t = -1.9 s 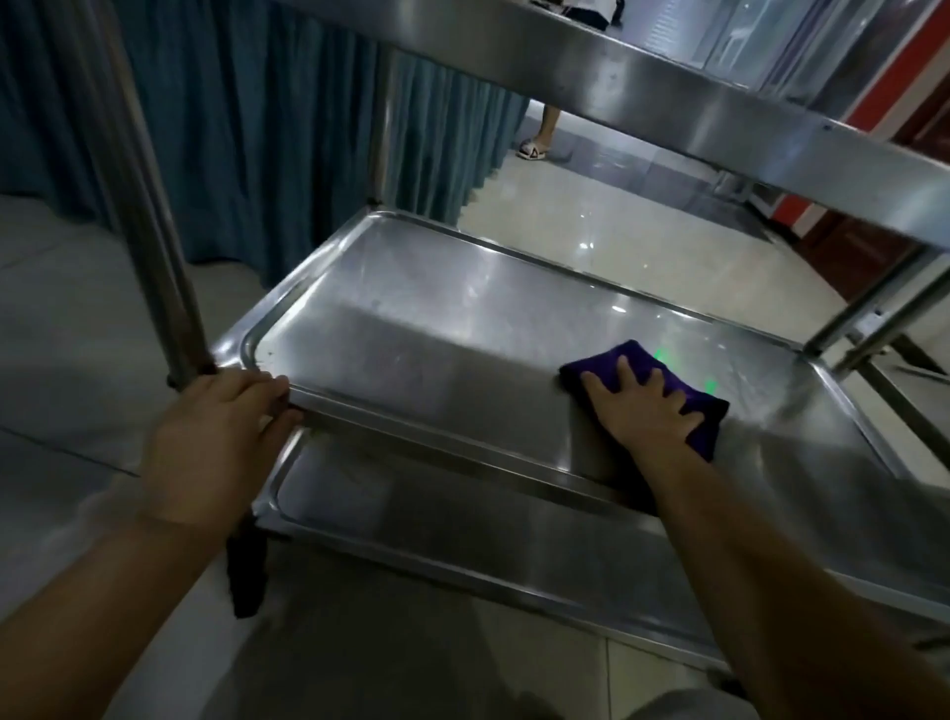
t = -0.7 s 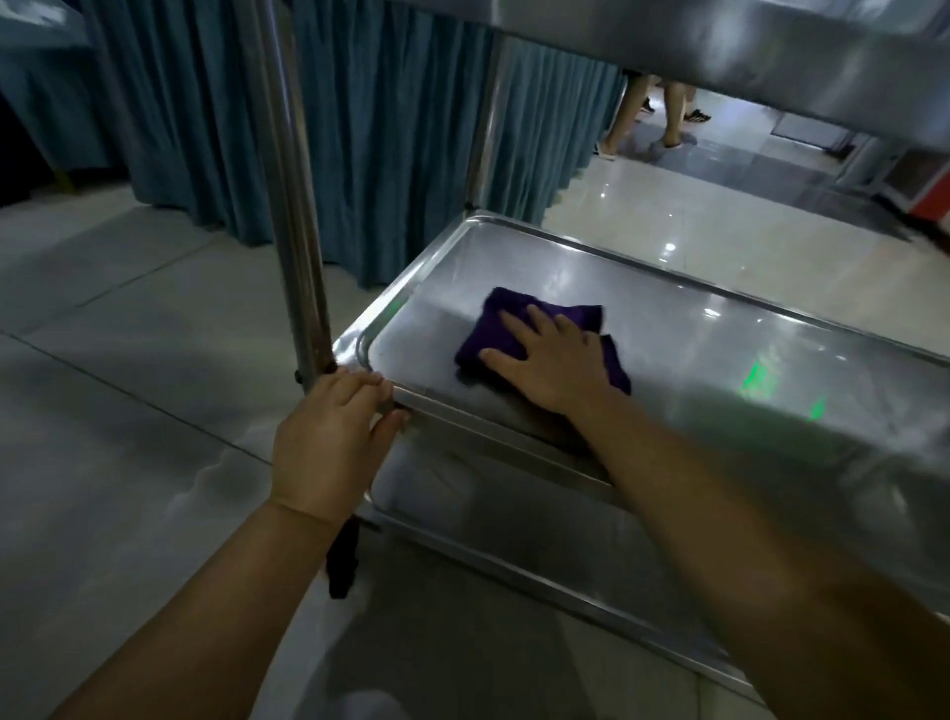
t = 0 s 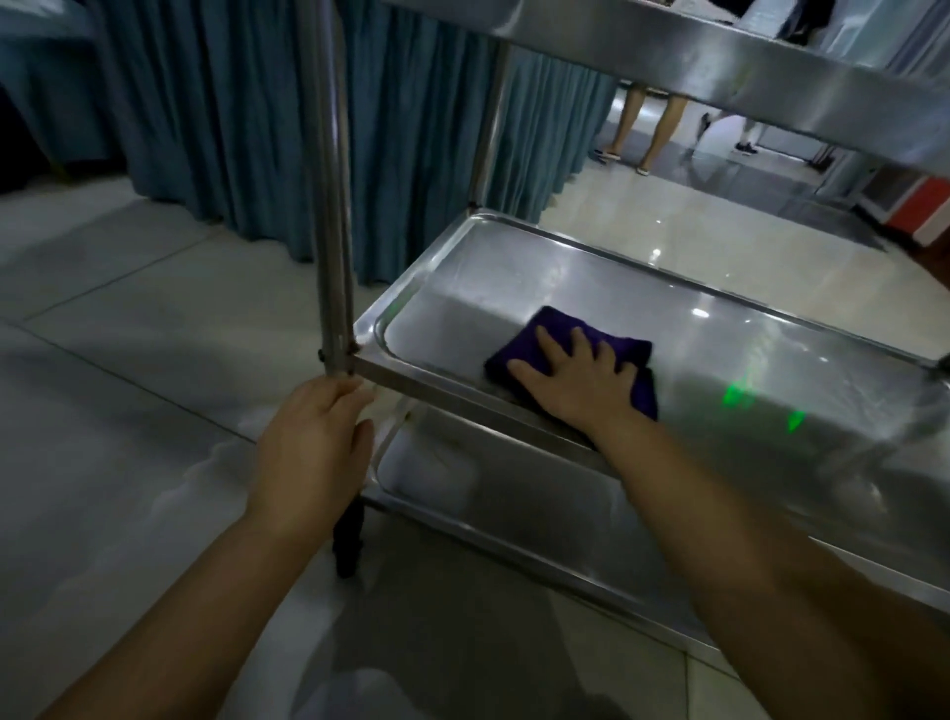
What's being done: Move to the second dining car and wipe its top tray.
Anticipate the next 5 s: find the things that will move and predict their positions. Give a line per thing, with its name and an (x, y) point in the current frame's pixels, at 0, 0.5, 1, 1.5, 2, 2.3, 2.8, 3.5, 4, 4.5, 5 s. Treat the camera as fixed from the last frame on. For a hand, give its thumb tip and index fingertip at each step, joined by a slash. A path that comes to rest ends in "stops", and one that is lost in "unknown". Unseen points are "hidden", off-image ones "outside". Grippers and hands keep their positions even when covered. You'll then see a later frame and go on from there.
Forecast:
purple cleaning cloth: (572, 367) (446, 362) (607, 440) (631, 447) outside outside (871, 484) (805, 419) (887, 403) outside (710, 355)
left hand: (358, 424)/(366, 401) (320, 430)/(324, 394) (396, 393)/(404, 375) (409, 390)/(409, 381) (810, 527)/(780, 449) (839, 516)/(772, 433) (783, 499)/(722, 453) (805, 530)/(713, 455) (816, 531)/(723, 445) (858, 567)/(761, 435) (537, 434)/(511, 378)
right hand: (512, 361)/(543, 325) (389, 391)/(386, 333) (539, 475)/(545, 417) (578, 486)/(582, 425) (929, 603)/(927, 559) outside (818, 487)/(803, 432) (753, 417)/(754, 378) (841, 403)/(842, 369) (888, 445)/(918, 416) (656, 340)/(690, 324)

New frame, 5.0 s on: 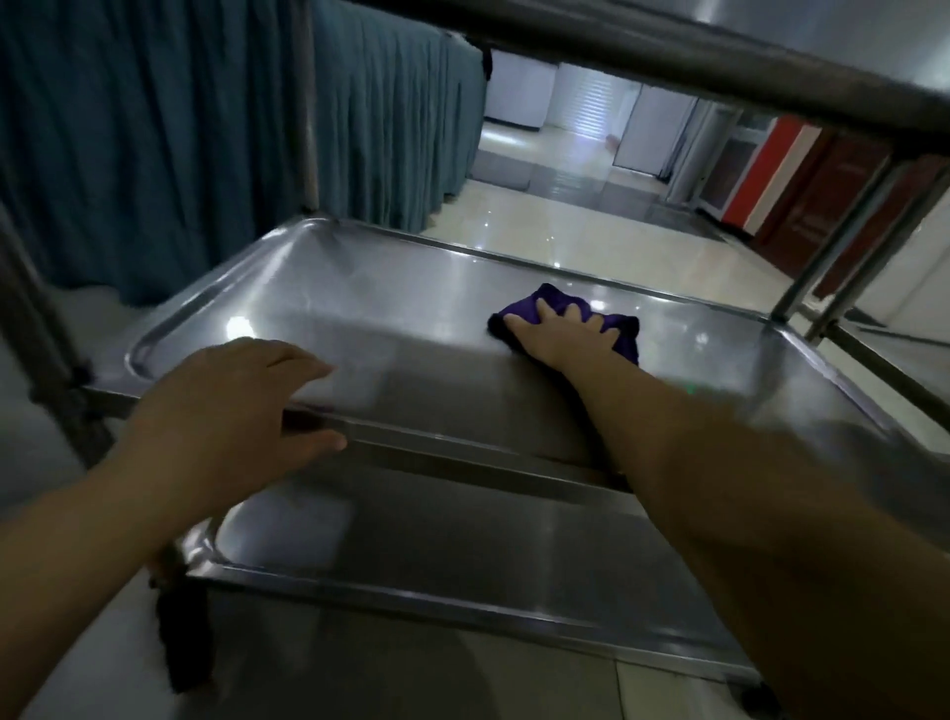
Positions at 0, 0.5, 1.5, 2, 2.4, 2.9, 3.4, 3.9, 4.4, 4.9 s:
purple cleaning cloth: (566, 328) (311, 277) (605, 391) (207, 379) (199, 548) (295, 579) (532, 612) (296, 547) (501, 540) (297, 518)
left hand: (347, 443)/(319, 381) (201, 429)/(198, 409) (191, 423)/(187, 406) outside outside/(4, 648) (143, 661)/(152, 645) (230, 618)/(233, 587) (208, 612)/(212, 561) (214, 628)/(228, 585) (212, 620)/(232, 583)
right hand: (506, 319)/(543, 301) (230, 285)/(273, 255) (529, 393)/(554, 361) (123, 417)/(138, 342) (164, 569)/(101, 564) (273, 639)/(261, 565) (494, 650)/(512, 600) (252, 567)/(254, 521) (467, 540)/(478, 502) (245, 536)/(261, 486)

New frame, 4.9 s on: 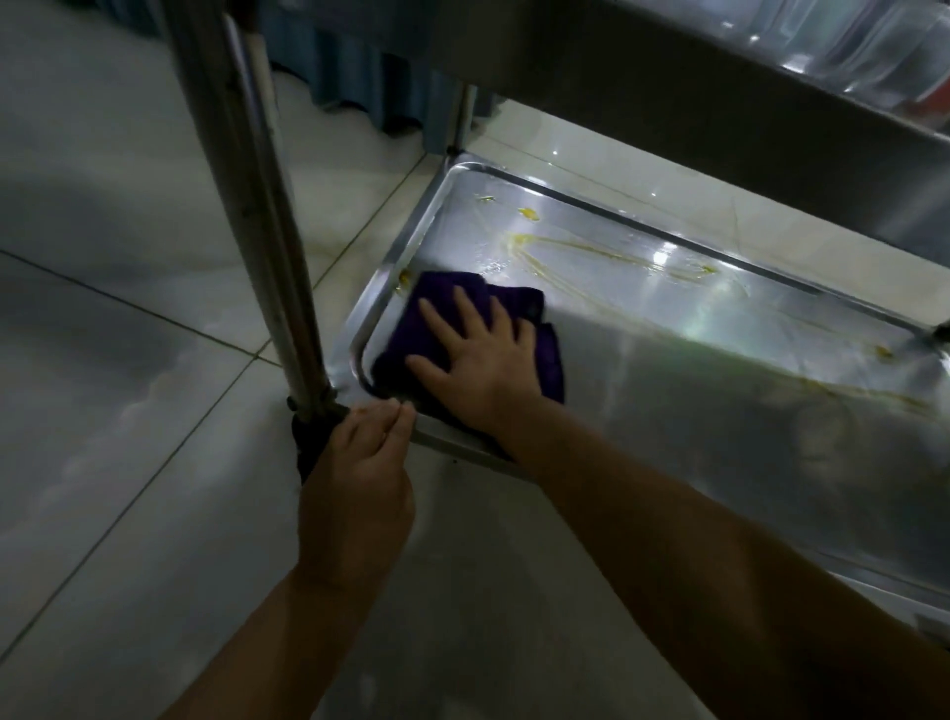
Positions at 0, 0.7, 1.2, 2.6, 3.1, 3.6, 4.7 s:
purple cleaning cloth: (472, 344) (453, 260) (504, 253) (605, 342) (657, 355) (706, 332) (767, 384)
left hand: (385, 447)/(401, 406) (382, 447)/(401, 403) (388, 443)/(404, 407) (429, 450)/(405, 415) (572, 479)/(558, 460) (580, 477)/(556, 468) (720, 504)/(690, 520)
right hand: (411, 353)/(425, 294) (403, 266)/(422, 222) (461, 265)/(470, 223) (562, 362)/(555, 310) (612, 363)/(615, 318) (665, 334)/(669, 296) (730, 394)/(725, 348)

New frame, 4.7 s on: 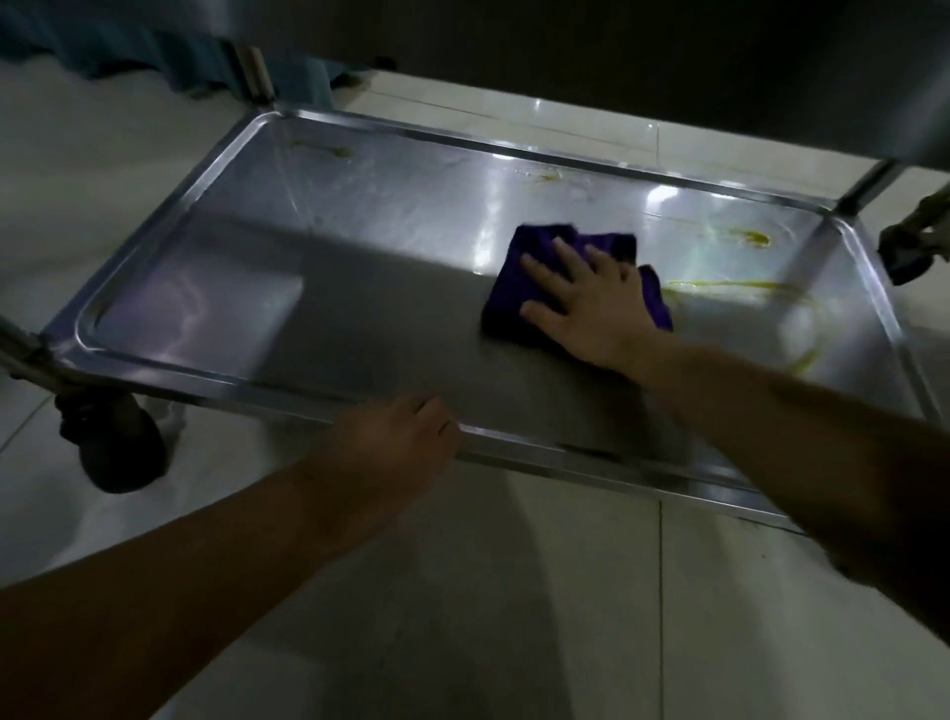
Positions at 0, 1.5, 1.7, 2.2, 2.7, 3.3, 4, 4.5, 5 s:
purple cleaning cloth: (572, 288) (703, 251) (706, 323) (754, 278) (814, 424) (806, 292) (828, 280) (895, 423) (798, 510)
left hand: (437, 420)/(427, 444) (538, 496)/(555, 477) (552, 499)/(552, 468) (559, 470)/(560, 457) (554, 492)/(577, 473) (614, 501)/(619, 488) (599, 511)/(616, 496) (588, 516)/(612, 494) (604, 502)/(614, 484)
right hand: (525, 305)/(529, 256) (660, 259)/(669, 219) (662, 334)/(661, 285) (711, 283)/(715, 241) (774, 463)/(746, 382) (760, 294)/(779, 256) (772, 272)/(809, 245) (832, 404)/(880, 365) (749, 559)/(763, 487)

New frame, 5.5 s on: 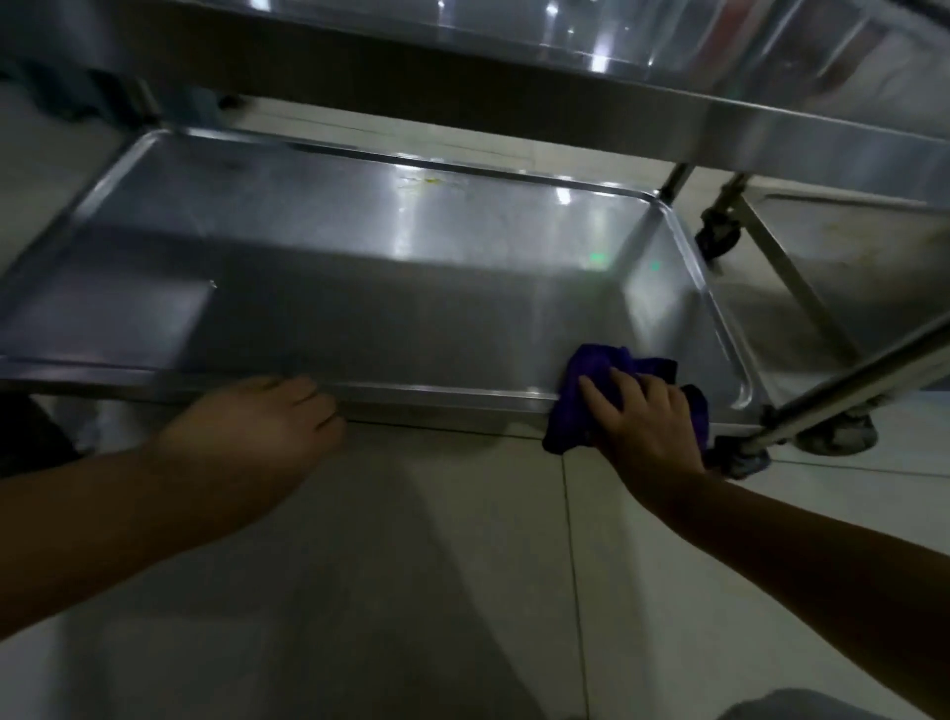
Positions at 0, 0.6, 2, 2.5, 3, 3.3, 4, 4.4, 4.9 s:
purple cleaning cloth: (625, 401) (248, 363) (166, 284) (268, 275) (263, 262) (65, 233) (346, 229) (81, 218) (439, 224)
left hand: (298, 436)/(310, 434) outside (24, 390)/(31, 379) (43, 381)/(37, 375) (44, 383)/(46, 363) (35, 380)/(42, 358) (50, 384)/(51, 365) (46, 380)/(46, 360) (185, 397)/(184, 352)
right hand: (604, 462)/(599, 393) (234, 419)/(205, 347) (91, 296)/(135, 243) (218, 289)/(243, 244) (202, 253)/(247, 213) outside/(13, 207) (291, 225)/(332, 198) (12, 238)/(33, 193) (402, 228)/(418, 197)

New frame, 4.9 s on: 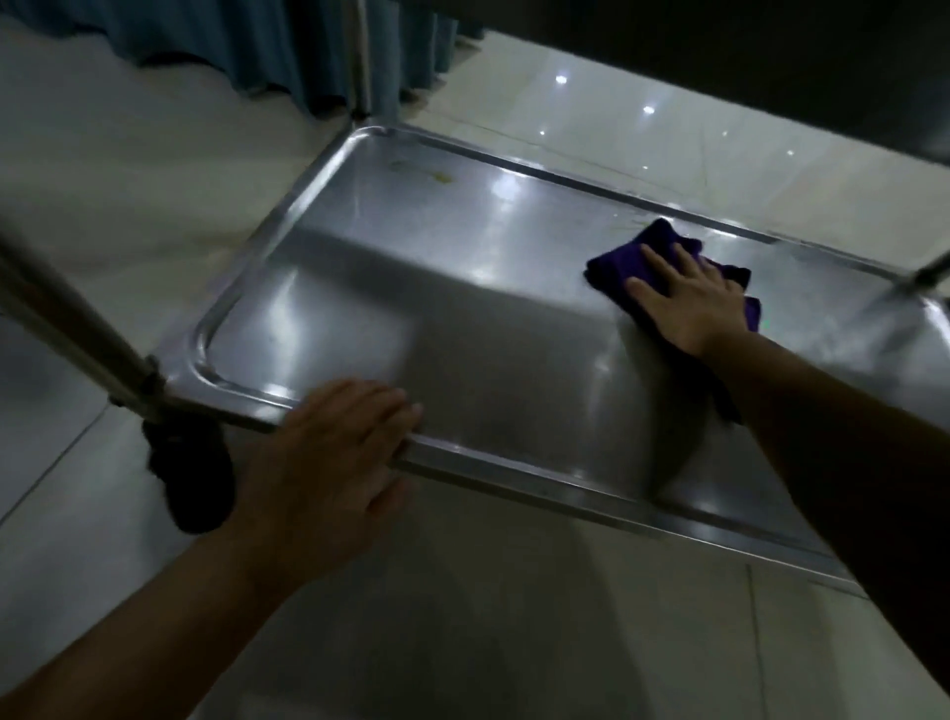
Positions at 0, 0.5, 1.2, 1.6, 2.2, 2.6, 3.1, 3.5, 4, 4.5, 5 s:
purple cleaning cloth: (674, 285) (872, 379) (770, 377) (930, 482) (517, 443) (775, 516) outside (752, 526) outside (887, 445) (854, 374)
left hand: (410, 469)/(407, 406) (511, 494)/(489, 415) (519, 496)/(498, 417) (534, 489)/(494, 414) (343, 456)/(352, 386) (480, 515)/(483, 441) (573, 548)/(571, 477) (655, 471)/(662, 414) (752, 521)/(697, 462) (743, 507)/(696, 442) (726, 502)/(685, 442)
right hand: (630, 283)/(647, 247) (805, 357)/(844, 333) (715, 380)/(728, 333) (856, 452)/(898, 419) (457, 512)/(450, 412) (722, 583)/(701, 488) outside (707, 582)/(697, 484) outside (834, 451)/(829, 393) (807, 363)/(827, 326)

